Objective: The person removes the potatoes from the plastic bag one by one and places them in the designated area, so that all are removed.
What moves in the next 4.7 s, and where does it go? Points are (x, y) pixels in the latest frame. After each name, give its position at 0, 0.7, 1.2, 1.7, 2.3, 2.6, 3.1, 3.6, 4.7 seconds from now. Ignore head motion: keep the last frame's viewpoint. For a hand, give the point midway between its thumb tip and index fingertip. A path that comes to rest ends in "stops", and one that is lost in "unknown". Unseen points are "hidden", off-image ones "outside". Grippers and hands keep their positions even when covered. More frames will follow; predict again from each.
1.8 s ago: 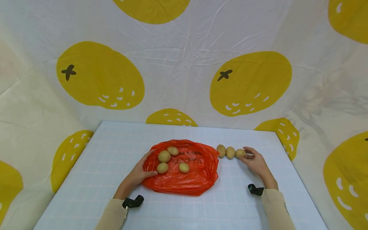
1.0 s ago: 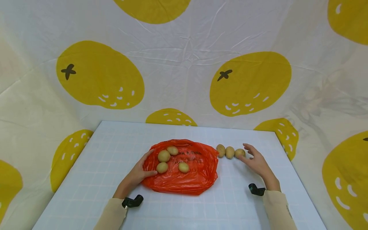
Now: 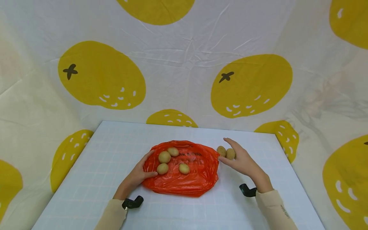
small yellow potato: (184, 169) (184, 169) (184, 169) (184, 169) (184, 168) (184, 168) (184, 168) (184, 167) (187, 160)
right hand: (221, 149) (194, 154) (182, 156) (179, 160) (180, 167) (180, 169) (181, 170) (181, 170) (183, 163)

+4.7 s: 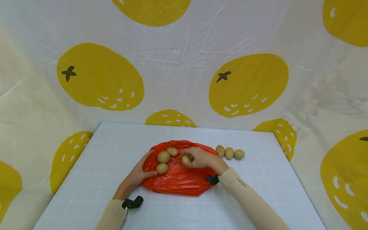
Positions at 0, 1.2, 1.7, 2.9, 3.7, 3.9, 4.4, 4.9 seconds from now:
small yellow potato: (186, 160) (203, 142) (214, 139) (241, 146) (250, 151) stops
right hand: (182, 163) (199, 144) (211, 141) (240, 146) (249, 151) (249, 153) stops

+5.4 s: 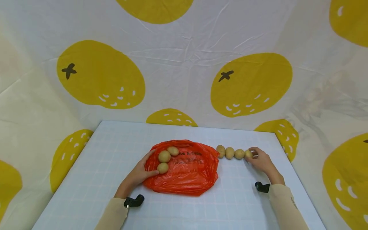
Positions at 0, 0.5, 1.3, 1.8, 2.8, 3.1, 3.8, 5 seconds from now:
oblong yellow potato: (173, 151) (173, 151) (173, 151) (173, 151) (173, 151) (173, 151) (173, 151) (177, 158)
right hand: (248, 155) (248, 155) (238, 141) (211, 139) (179, 149) (176, 152) (174, 152) (177, 159)

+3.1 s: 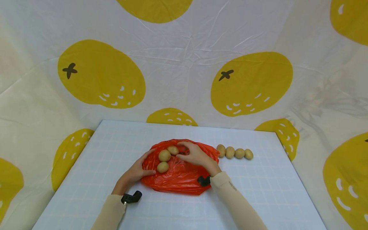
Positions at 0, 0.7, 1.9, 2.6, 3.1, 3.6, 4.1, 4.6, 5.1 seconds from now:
oblong yellow potato: (173, 150) (173, 150) (177, 157) (177, 159) (177, 159) (177, 159) (178, 157) (184, 149) (195, 144)
right hand: (176, 151) (174, 151) (177, 159) (178, 162) (175, 161) (175, 162) (175, 159) (182, 151) (194, 145)

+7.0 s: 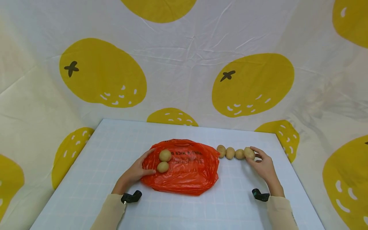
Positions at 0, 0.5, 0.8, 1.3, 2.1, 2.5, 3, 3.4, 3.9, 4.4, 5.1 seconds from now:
oblong yellow potato: (250, 153) (257, 155) stops
right hand: (250, 154) (258, 155) (259, 155) (259, 156) (258, 156) (258, 155) (258, 150) (249, 140) (221, 137) (200, 137) (181, 143)

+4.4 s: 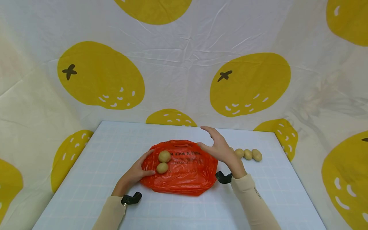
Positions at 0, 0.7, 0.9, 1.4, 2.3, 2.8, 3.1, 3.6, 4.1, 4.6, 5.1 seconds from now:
large round yellow potato: (164, 157) (164, 157) (164, 157) (164, 157) (164, 155) (164, 155) (164, 156) (164, 156) (164, 156) (166, 153) (169, 149)
right hand: (199, 136) (180, 144) (177, 146) (169, 152) (164, 154) (163, 155) (163, 155) (162, 155) (162, 156) (164, 153) (167, 149)

